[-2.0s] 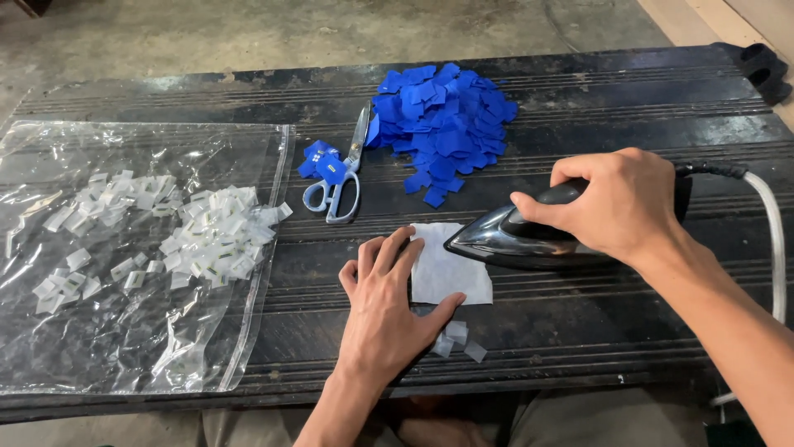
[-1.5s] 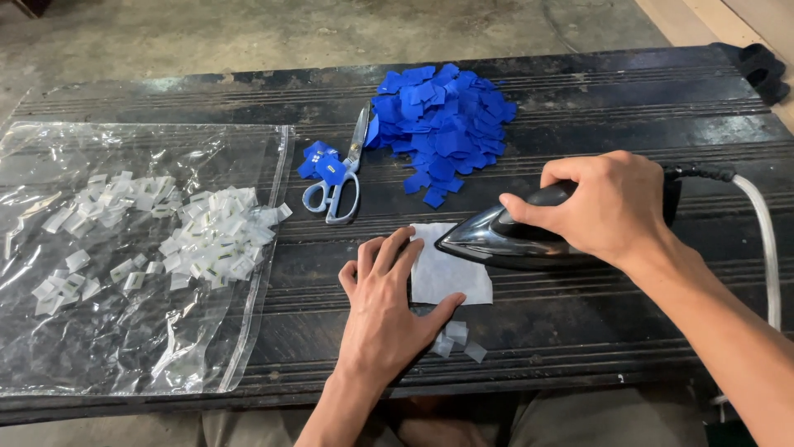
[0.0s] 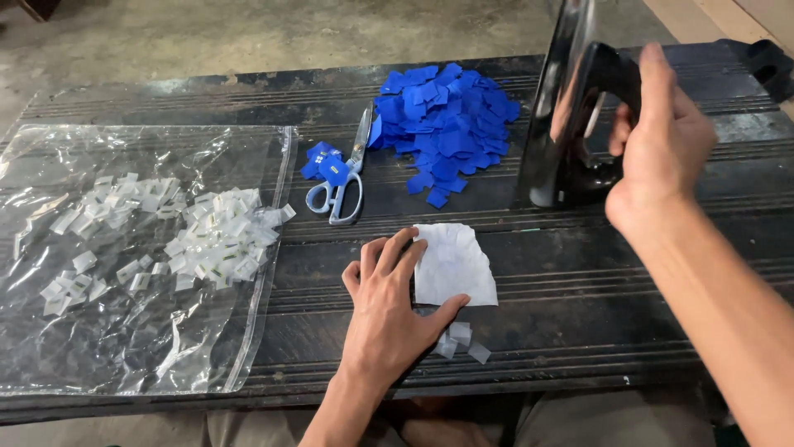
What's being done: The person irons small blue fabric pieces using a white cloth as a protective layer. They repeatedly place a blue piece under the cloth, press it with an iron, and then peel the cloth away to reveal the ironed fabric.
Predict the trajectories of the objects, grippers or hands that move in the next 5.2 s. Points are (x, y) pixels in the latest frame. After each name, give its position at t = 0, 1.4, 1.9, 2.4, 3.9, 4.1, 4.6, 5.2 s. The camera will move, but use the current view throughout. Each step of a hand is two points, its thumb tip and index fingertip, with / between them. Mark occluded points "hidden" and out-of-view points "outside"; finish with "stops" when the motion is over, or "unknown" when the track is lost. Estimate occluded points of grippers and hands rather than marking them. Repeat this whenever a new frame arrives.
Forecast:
white pressing cloth: (453, 264) (449, 256) (450, 245) (441, 243) (436, 234) (436, 233) (436, 233) (441, 227)
left hand: (467, 299)/(428, 249) (461, 292)/(454, 289) (448, 278)/(451, 271) (462, 292)/(447, 265) (420, 249)/(418, 253) (419, 248)/(418, 250) (428, 243)/(425, 249) (422, 226)/(420, 230)
right hand: (645, 55)/(630, 109) (502, 224)/(503, 228) (492, 236)/(490, 235) (478, 239)/(494, 236) (453, 260)/(452, 256) (450, 263)/(448, 256) stops

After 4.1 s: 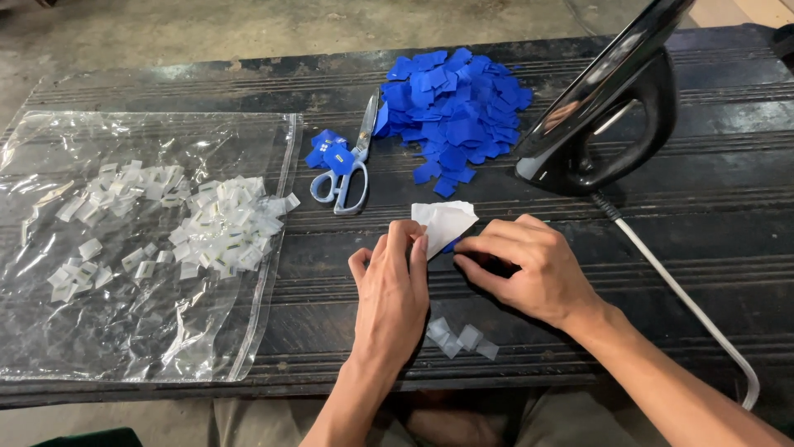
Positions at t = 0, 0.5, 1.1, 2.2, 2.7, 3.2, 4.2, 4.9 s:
white pressing cloth: (443, 225) (443, 226) (447, 220) (404, 174) (388, 191) stops
left hand: (425, 240)/(424, 242) (434, 235)/(431, 242) (428, 217)/(426, 222) (399, 194)/(399, 189) (392, 227)/(394, 228) (440, 244)/(434, 225) (454, 254)/(450, 230) (440, 231)/(446, 229)
right hand: (457, 256)/(455, 249) (458, 257)/(457, 256) (457, 256)/(454, 254) (457, 257)/(456, 256) (454, 256)/(453, 252) (454, 247)/(456, 225) (464, 234)/(456, 221) (459, 237)/(451, 230)

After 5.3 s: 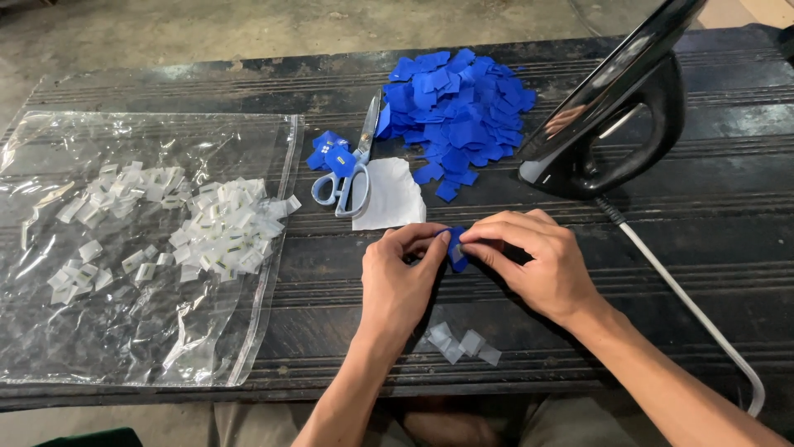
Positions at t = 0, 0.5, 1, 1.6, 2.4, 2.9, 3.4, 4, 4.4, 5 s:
small blue fabric piece: (455, 248) (447, 244) (446, 247) (448, 247) (437, 237) (427, 221) (333, 134) (326, 138) stops
clear label backing film: (458, 251) (483, 223) (473, 270) (478, 322) stops
left hand: (444, 237)/(449, 233) (429, 232)/(435, 229) (434, 238)/(430, 227) (443, 242)/(431, 227) (429, 234)/(423, 227) (404, 222)/(406, 218) (315, 136)/(321, 133) (330, 137)/(334, 130) (425, 208)/(431, 194) (419, 226)/(426, 201)
right hand: (464, 242)/(458, 238) (484, 223)/(484, 222) (477, 266)/(472, 261) (481, 320)/(470, 314) (450, 242)/(445, 208) (435, 199)/(435, 196) (437, 207)/(431, 207) (441, 213)/(431, 211) (468, 196)/(449, 185) (451, 198)/(446, 192)

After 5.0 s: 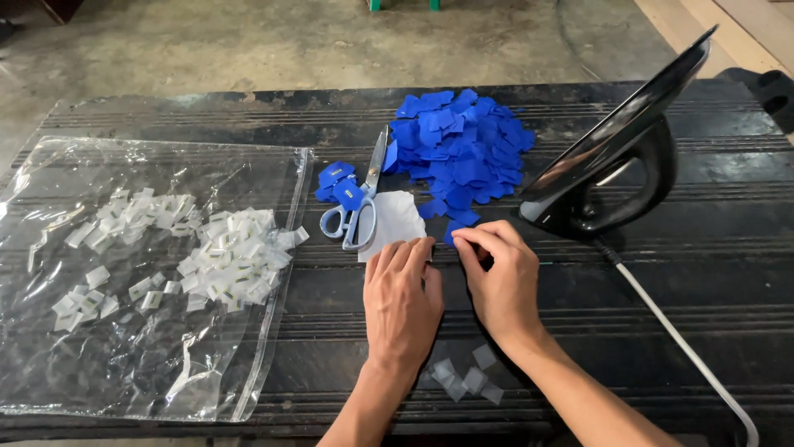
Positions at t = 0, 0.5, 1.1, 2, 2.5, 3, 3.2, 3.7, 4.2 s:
small blue fabric piece: (454, 232) (454, 236) (457, 270) (458, 288) stops
left hand: (426, 266)/(434, 243) (420, 269)/(430, 245) (401, 260)/(416, 241) (401, 261)/(415, 240) (328, 247)/(333, 230) (297, 245)/(281, 231) (296, 246)/(285, 229) (297, 243)/(280, 217) (291, 238)/(272, 223)
right hand: (458, 239)/(452, 233) (454, 247)/(453, 241) (468, 271)/(467, 265) (465, 285)/(462, 266) (474, 277)/(468, 266) stops

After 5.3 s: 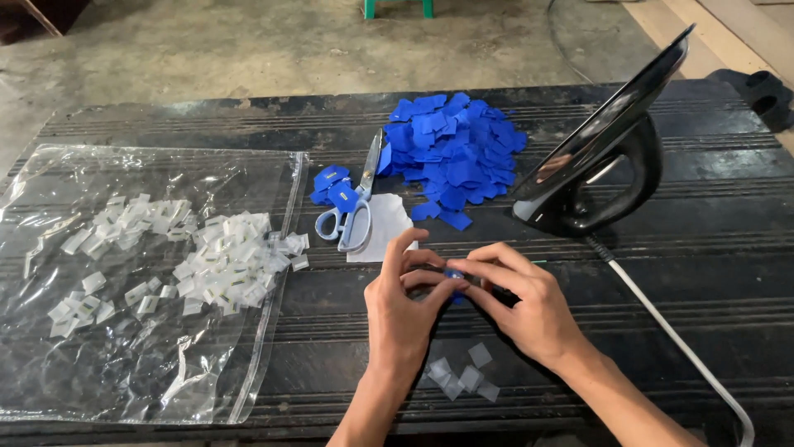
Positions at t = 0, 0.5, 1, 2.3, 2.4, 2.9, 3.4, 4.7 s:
left hand: (462, 280)/(428, 237) (457, 280)/(422, 237) (460, 271)/(439, 250) (456, 294)/(436, 265) (458, 299)/(438, 268) (456, 297)/(445, 263) (456, 297)/(448, 271) (459, 294)/(444, 263)
right hand: (462, 287)/(448, 263) (463, 286)/(460, 270) (465, 280)/(464, 263) (458, 285)/(458, 267) (458, 288)/(456, 270) (458, 286)/(453, 267) (458, 285)/(452, 269) (476, 274)/(458, 262)

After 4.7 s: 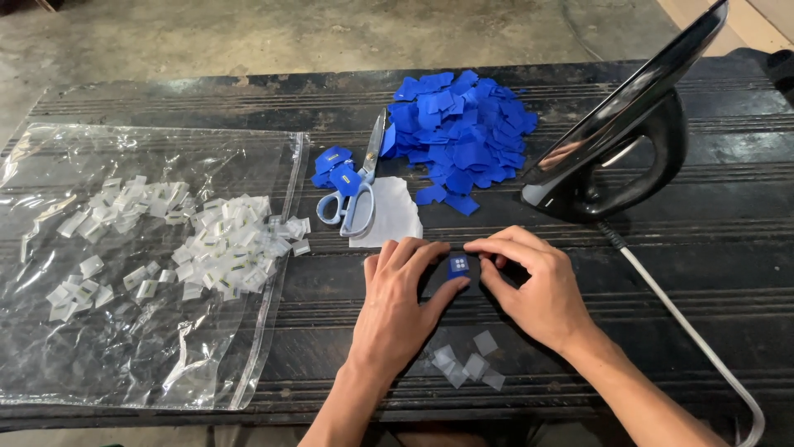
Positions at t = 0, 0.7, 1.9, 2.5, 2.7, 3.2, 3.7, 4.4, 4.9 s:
black clothes iron: (617, 130) (617, 130) (617, 130) (617, 130) (617, 130) (617, 130) (617, 130) (615, 135) (589, 165)
white pressing cloth: (386, 212) (389, 216) (451, 238) (468, 262) (471, 278) stops
left hand: (466, 281)/(449, 248) (424, 257)/(421, 246) (476, 298)/(480, 270) (435, 256)/(418, 226) (435, 264)/(424, 229) (437, 265)/(414, 222) (453, 271)/(437, 237) (461, 285)/(440, 241) (396, 265)/(407, 246)
right hand: (483, 260)/(465, 248) (485, 257)/(466, 247) (513, 233)/(503, 215) (493, 252)/(491, 246) (491, 263)/(487, 249) (474, 270)/(483, 253) (508, 246)/(498, 239) (659, 148)/(646, 171) (610, 133)/(628, 153)

